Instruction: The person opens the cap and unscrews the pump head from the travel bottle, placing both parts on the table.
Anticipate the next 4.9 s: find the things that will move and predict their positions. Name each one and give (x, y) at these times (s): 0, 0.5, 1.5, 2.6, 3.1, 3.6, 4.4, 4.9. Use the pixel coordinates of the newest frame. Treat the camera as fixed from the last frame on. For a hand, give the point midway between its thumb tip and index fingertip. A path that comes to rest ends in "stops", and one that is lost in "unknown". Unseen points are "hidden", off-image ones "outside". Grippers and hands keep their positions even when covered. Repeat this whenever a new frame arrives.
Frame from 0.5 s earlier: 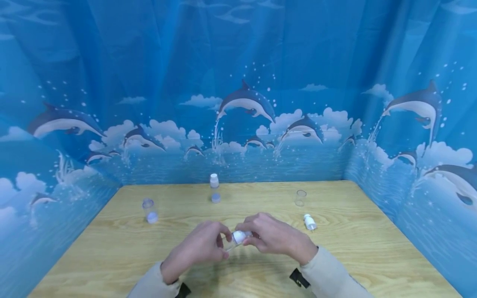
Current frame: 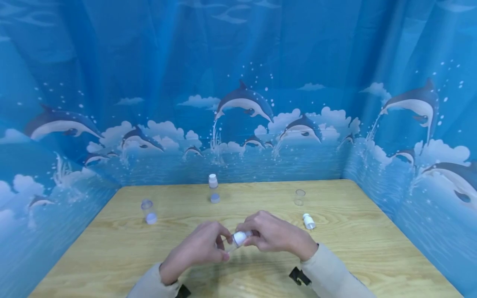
clear travel bottle body: (228, 245) (227, 244) (220, 238) stops
white pump head: (241, 238) (240, 238) (234, 230) (234, 232) stops
clear plastic cap: (245, 236) (251, 234) (258, 230) (269, 211) hidden hidden hidden hidden
left hand: (231, 254) (229, 252) (221, 244) (222, 246) stops
right hand: (238, 243) (247, 238) (256, 229) (268, 209) (268, 203) stops

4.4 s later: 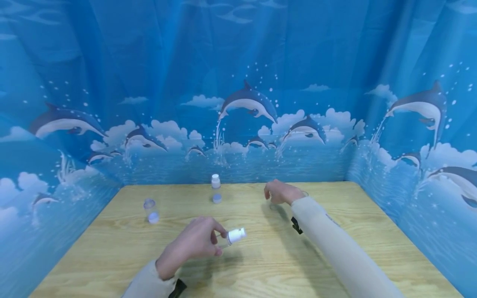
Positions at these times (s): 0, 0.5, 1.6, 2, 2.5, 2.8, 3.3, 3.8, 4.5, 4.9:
right hand: (270, 200) (271, 201) (269, 198) (264, 197) (258, 203) (254, 212) (247, 225) (244, 228) (237, 241) (236, 244)

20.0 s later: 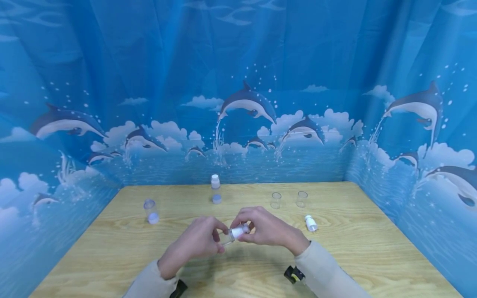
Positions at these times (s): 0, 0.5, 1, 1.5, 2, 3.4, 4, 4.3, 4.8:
white pump head: (238, 232) (238, 231) (236, 231) (237, 231) (237, 231) (239, 231) (234, 231) (234, 231) (253, 216)
right hand: (234, 236) (233, 235) (232, 228) (233, 233) (234, 234) (234, 234) (231, 231) (232, 231) (247, 215)

